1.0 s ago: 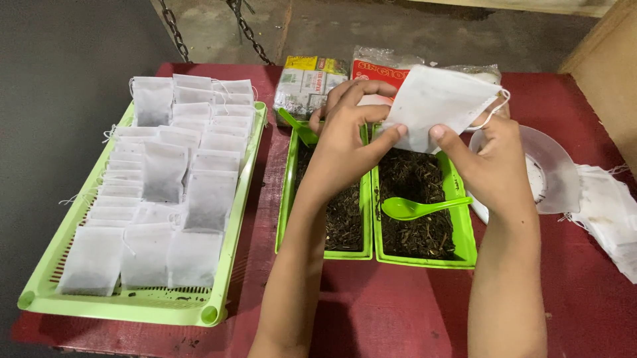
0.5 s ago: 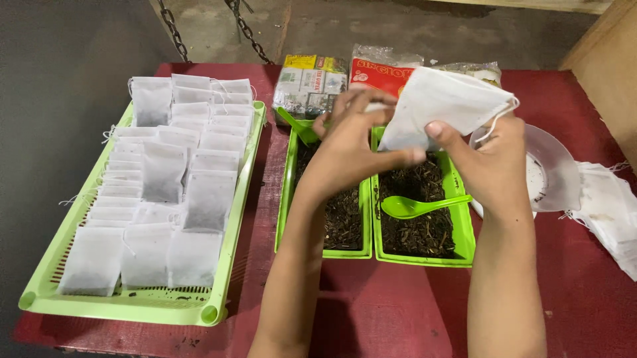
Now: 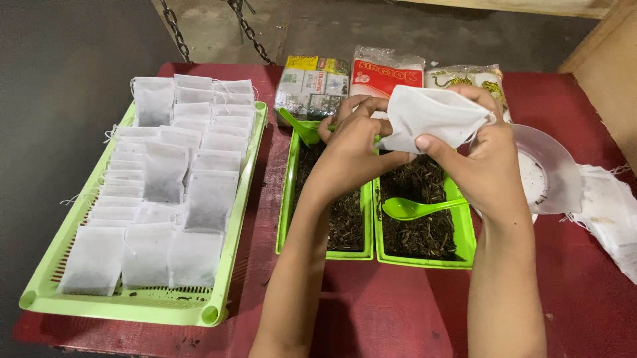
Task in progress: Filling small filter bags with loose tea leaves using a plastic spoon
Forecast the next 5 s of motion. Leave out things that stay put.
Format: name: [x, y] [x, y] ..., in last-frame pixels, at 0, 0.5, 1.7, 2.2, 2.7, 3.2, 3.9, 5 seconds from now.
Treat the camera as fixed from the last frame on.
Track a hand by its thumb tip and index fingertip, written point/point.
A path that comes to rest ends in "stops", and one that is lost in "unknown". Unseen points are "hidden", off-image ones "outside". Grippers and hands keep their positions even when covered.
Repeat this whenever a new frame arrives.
white drawstring filter bag: [430, 117] [426, 116] [429, 101] [426, 126] [413, 144] [415, 153] [416, 156] [405, 147]
left hand: [412, 160]/[408, 141] [417, 151]/[399, 155] [419, 151]/[406, 149] [408, 143]/[404, 143] [408, 124]/[404, 120] [416, 138]/[413, 129] [411, 137]/[409, 137] [396, 124]/[392, 116]
right hand: [421, 138]/[444, 97] [425, 134]/[424, 109] [431, 130]/[433, 125] [441, 126]/[444, 108] [426, 135]/[427, 126] [425, 133]/[430, 126] [419, 135]/[425, 128] [434, 131]/[431, 122]

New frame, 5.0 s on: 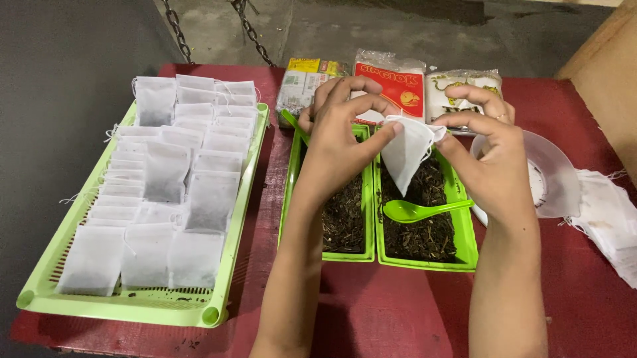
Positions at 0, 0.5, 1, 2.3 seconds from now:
left hand: [398, 127]/[395, 118] [401, 129]/[398, 126] [424, 157]/[409, 128] [402, 127]/[401, 123]

